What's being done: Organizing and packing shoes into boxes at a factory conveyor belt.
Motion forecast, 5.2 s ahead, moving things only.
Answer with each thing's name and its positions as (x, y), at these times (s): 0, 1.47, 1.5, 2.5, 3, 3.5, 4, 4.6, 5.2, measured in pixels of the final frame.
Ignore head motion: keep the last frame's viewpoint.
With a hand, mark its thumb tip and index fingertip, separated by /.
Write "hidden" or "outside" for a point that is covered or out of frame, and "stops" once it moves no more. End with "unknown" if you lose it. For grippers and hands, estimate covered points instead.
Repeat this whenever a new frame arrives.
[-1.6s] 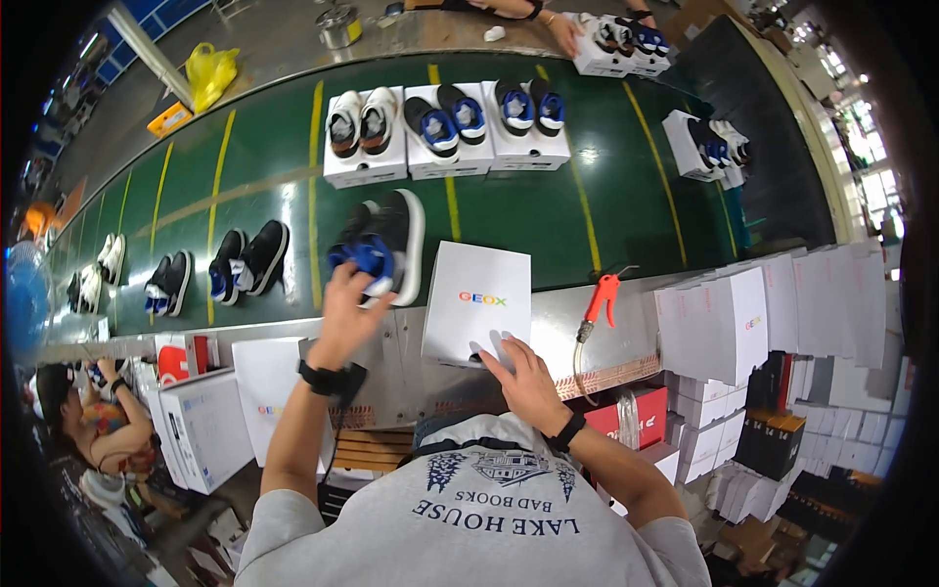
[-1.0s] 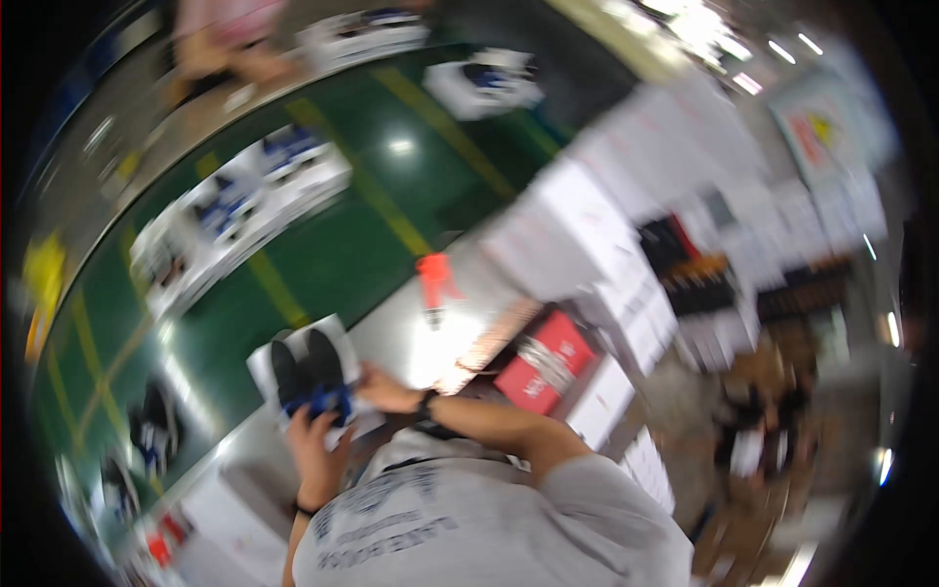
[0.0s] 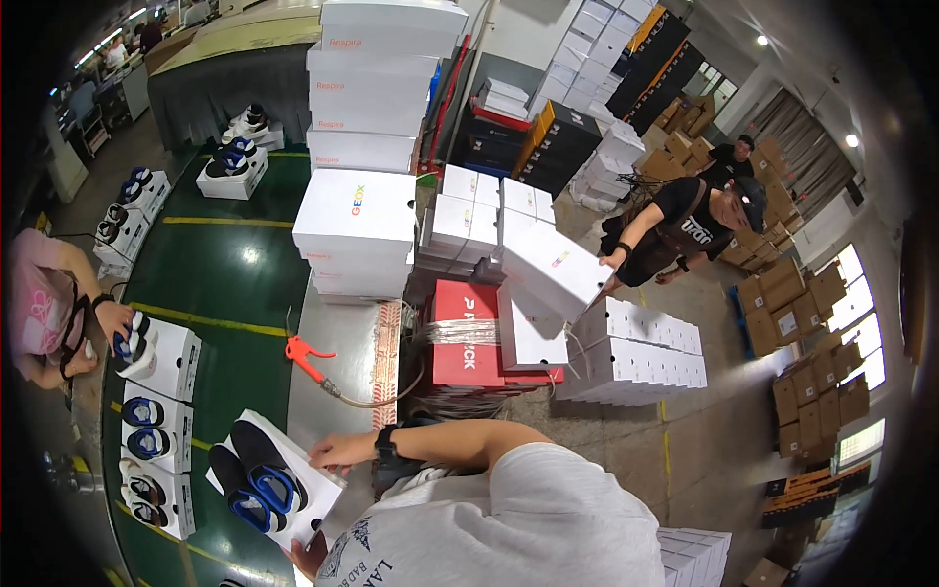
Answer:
pair of black sneakers with blue lining: (257, 477) (164, 534) stops
white GEOX shoebox: (276, 484) (183, 532) stops
white GEOX shoebox: (555, 269) (555, 269) (555, 269) (556, 278) (540, 287) (464, 350) (361, 494) (368, 542) (388, 566)
left hand: (291, 537)/(277, 519) (214, 566)/(203, 553) (219, 567)/(208, 555) (408, 378)/(402, 373) (504, 330)/(479, 326) (395, 408)/(417, 385) (346, 530)/(357, 484) (375, 570)/(376, 522) outside/(389, 546)
right hand: (312, 465)/(312, 468) (532, 404)/(538, 409) (534, 403)/(539, 410) (563, 314)/(555, 317) (555, 331)/(542, 333) (477, 325)/(448, 298) (345, 437)/(316, 429) (347, 497)/(313, 494) (355, 532)/(322, 538)

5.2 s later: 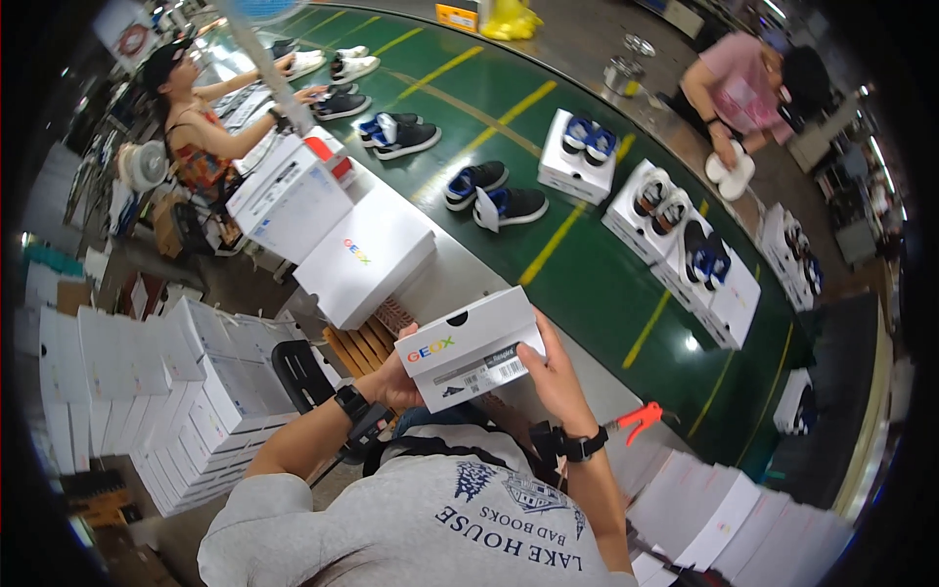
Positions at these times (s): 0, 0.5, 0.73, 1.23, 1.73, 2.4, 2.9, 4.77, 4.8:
white GEOX shoebox: (469, 348) (344, 317) (309, 267) (311, 226) (285, 220) stops
white GEOX shoebox: (722, 521) (722, 521) (722, 521) (722, 521) (722, 521) (722, 521) hidden (523, 302) (519, 303)
white barcode label: (486, 208) (486, 208) (486, 208) (486, 208) (486, 208) (486, 208) (486, 208) (522, 239) (521, 240)
left hand: (408, 318)/(464, 349) (297, 314)/(346, 317) (283, 291)/(328, 295) (280, 269)/(326, 292) (326, 308)/(350, 314) (540, 336)/(544, 343) (532, 340)/(532, 345) (507, 235)/(502, 222) (509, 234)/(507, 221)
right hand: (520, 348)/(530, 308) (388, 322)/(381, 250) (341, 244)/(337, 196) (333, 186)/(339, 165) (451, 282)/(445, 281) (676, 579)/(678, 582) (658, 545)/(673, 528) (532, 367)/(577, 318) (532, 368)/(581, 320)

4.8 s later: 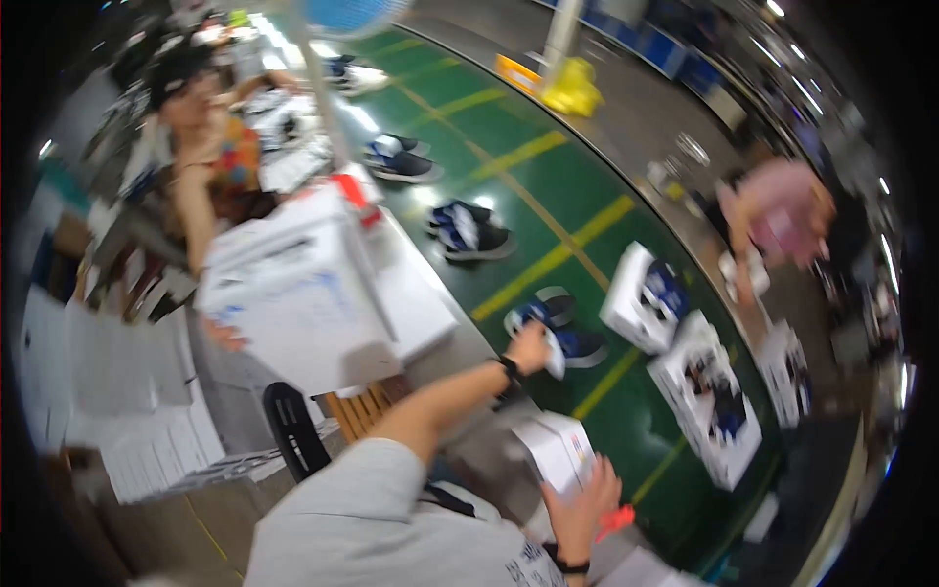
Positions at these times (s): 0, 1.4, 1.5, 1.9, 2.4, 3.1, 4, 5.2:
white GEOX shoebox: (558, 452) (556, 471) (555, 465) (550, 455) (545, 450) (546, 452) (575, 460) (525, 485)
pair of black sneakers with blue lining: (556, 329) (556, 329) (556, 329) (556, 329) (556, 329) (556, 329) (556, 329) (593, 378)
white barcode label: (553, 352) (608, 481) (605, 488) (583, 491) (571, 486) (570, 483) (558, 461) (559, 488)
left hand: (543, 345)/(544, 329) (568, 455)/(595, 439) (565, 452)/(591, 440) (555, 447)/(555, 442) (542, 444)/(546, 440) (541, 443)/(547, 440) (553, 498)/(582, 490) (568, 402)/(589, 396)
right hand: (542, 490)/(598, 459) (603, 488)/(631, 484) (597, 492)/(607, 498) (573, 501)/(579, 508) (560, 498)/(567, 506) (561, 497)/(568, 502) (597, 503)/(612, 491) (535, 526)/(578, 503)

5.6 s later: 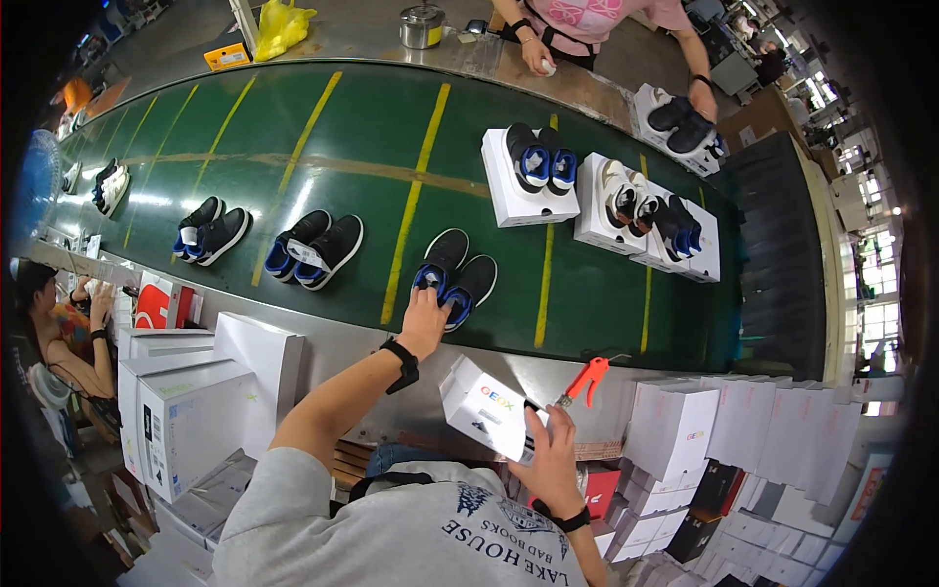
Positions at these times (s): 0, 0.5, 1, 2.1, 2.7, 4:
white GEOX shoebox: (531, 182) (531, 182) (524, 190) (362, 157) (342, 143) (342, 143)
white GEOX shoebox: (491, 409) (435, 313) (401, 175) (283, 164) stops
pair of black sneakers with blue lining: (453, 279) (389, 161) (399, 171) (282, 133) stops
white barcode label: (487, 421) (436, 332) hidden hidden hidden hidden
white GEOX shoebox: (687, 434) (687, 434) (687, 434) (687, 434) (670, 408) (470, 362)
white barcode label: (305, 254) (305, 254) (305, 254) (305, 254) (305, 254) (408, 361)
left hand: (443, 319)/(443, 305) (401, 184)/(381, 164) (419, 211)/(404, 194) (368, 213)/(368, 178) (402, 338)/(395, 315) (379, 329)/(365, 324)
right hand: (514, 459)/(530, 411) (477, 359)/(461, 305) (526, 226)/(526, 239) (542, 319)/(540, 309) (675, 442)/(659, 439) (517, 367)/(521, 335)

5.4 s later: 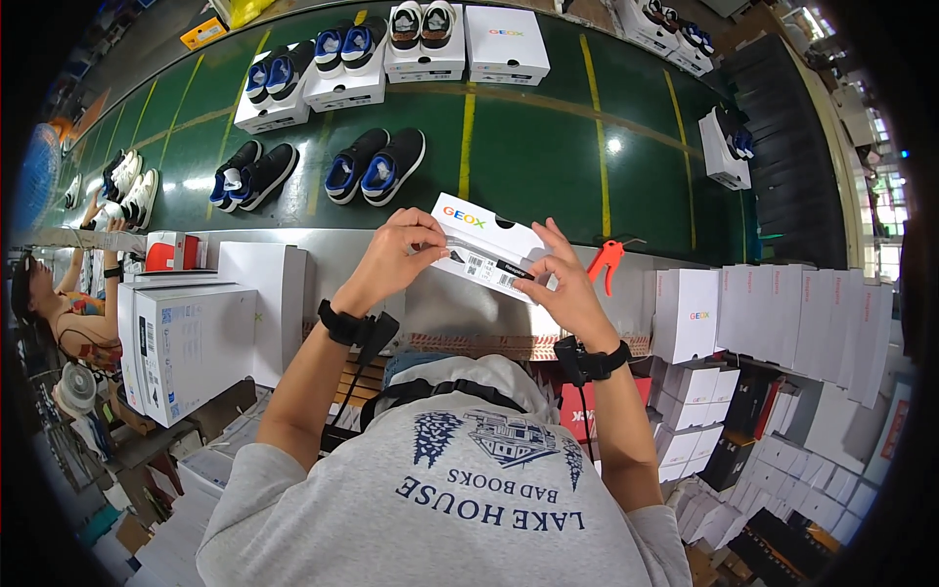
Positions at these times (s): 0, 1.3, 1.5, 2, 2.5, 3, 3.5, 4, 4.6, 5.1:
white GEOX shoebox: (490, 247) (478, 242) (472, 240) (491, 261) (501, 239) (486, 246) (484, 246) (311, 114) (277, 114) (263, 99)
pair of black sneakers with blue lining: (376, 164) (376, 164) (376, 164) (376, 164) (430, 166) (496, 219) (489, 226) (303, 104) (272, 101) (256, 85)
white barcode label: (487, 264) (475, 255) (469, 252) (494, 274) hidden hidden hidden hidden hidden hidden
left hand: (444, 253)/(443, 247) (493, 317)/(526, 286) (479, 312)/(506, 274) (389, 268)/(380, 222) (429, 208)/(421, 188) (491, 290)/(490, 268) (428, 265)/(428, 257) (243, 164)/(253, 151) (246, 141)/(244, 141) (238, 112)/(219, 109)
right hand: (518, 286)/(534, 283) (526, 243)/(527, 226) (522, 249)/(524, 230) (517, 273)/(543, 244) (536, 309)/(559, 288) (505, 287)/(510, 280) (507, 286)/(516, 270) (434, 241)/(430, 210) (512, 314)/(513, 306) (664, 372)/(661, 379)

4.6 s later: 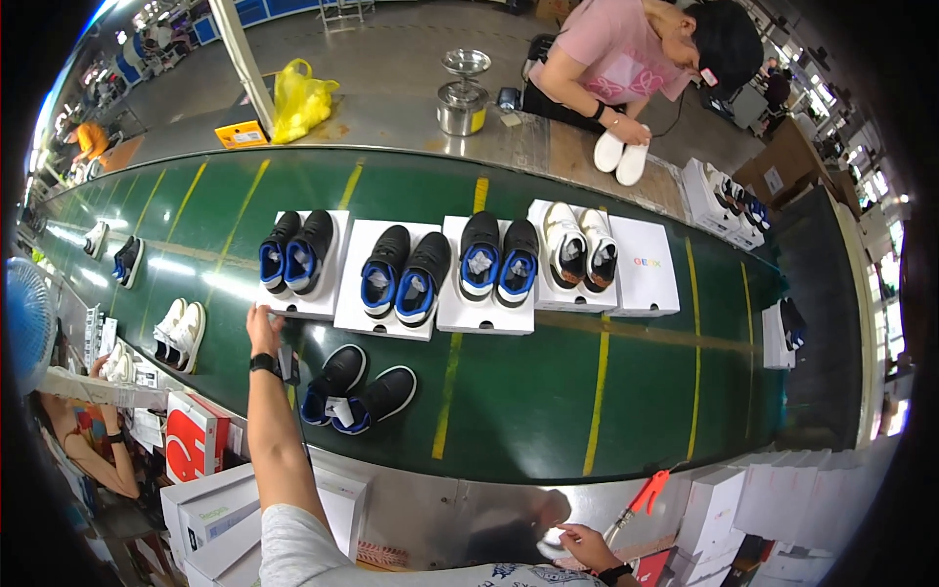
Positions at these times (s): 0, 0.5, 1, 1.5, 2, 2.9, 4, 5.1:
white GEOX shoebox: (714, 506) (706, 501) (706, 496) (611, 497) (537, 519) (500, 544) (489, 550) (487, 548)
white barcode label: (339, 411) (339, 411) (339, 411) (330, 390) (340, 401) (512, 575) outside outside
left hand: (264, 302)/(261, 298) (258, 277)/(234, 266) (395, 432)/(390, 416) (320, 399)/(313, 390) (319, 394)/(314, 388) (474, 552)/(471, 542) (451, 566)/(451, 558) (446, 563)/(443, 556)
right hand: (561, 535)/(560, 523) (685, 547)/(681, 551) (692, 524)/(688, 519) (624, 539)/(621, 531) (555, 553)/(534, 542) (523, 551)/(527, 524) (532, 569)/(547, 564) (532, 562)/(542, 557)

